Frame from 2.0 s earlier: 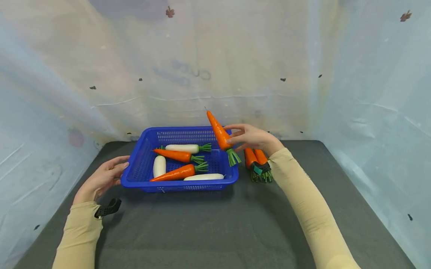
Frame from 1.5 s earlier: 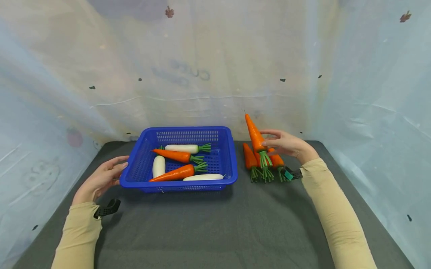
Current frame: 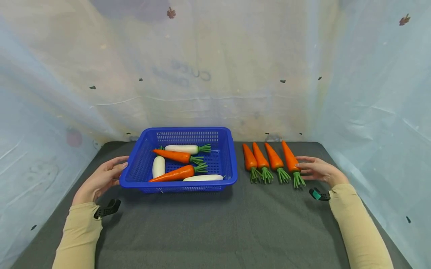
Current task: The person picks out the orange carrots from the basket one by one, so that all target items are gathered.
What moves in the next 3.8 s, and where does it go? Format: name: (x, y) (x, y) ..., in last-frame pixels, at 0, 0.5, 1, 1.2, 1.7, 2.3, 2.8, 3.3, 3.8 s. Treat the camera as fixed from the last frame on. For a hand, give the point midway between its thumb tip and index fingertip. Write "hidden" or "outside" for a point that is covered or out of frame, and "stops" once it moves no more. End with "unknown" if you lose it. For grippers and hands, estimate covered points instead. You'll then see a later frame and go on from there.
orange carrot with green top: (291, 159) (286, 160) (282, 158) (282, 158) (281, 158) (282, 157) (282, 157) (282, 157) hidden
right hand: (295, 162) (289, 162) (285, 160) (284, 160) (285, 159) (293, 157) (288, 139) (265, 124) (230, 123)

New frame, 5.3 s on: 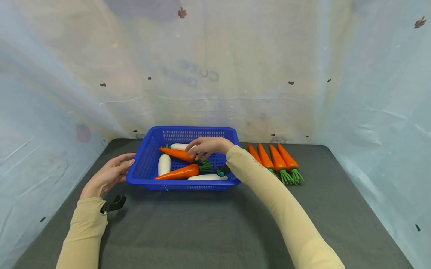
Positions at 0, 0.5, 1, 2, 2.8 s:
orange carrot with green top: (184, 173) (184, 173) (184, 172) (185, 163) (205, 140)
right hand: (184, 152) (183, 158) (185, 166) (189, 163) (208, 144)

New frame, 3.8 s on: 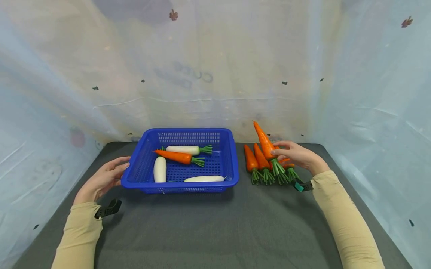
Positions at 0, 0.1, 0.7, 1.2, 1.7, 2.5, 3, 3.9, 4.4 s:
orange carrot with green top: (266, 143) (271, 145) (296, 148) (298, 159) (294, 161) (292, 158) (295, 158) (294, 157) hidden
right hand: (269, 149) (275, 150) (298, 153) (301, 162) (298, 163) (298, 161) (303, 160) (277, 128) (234, 120)

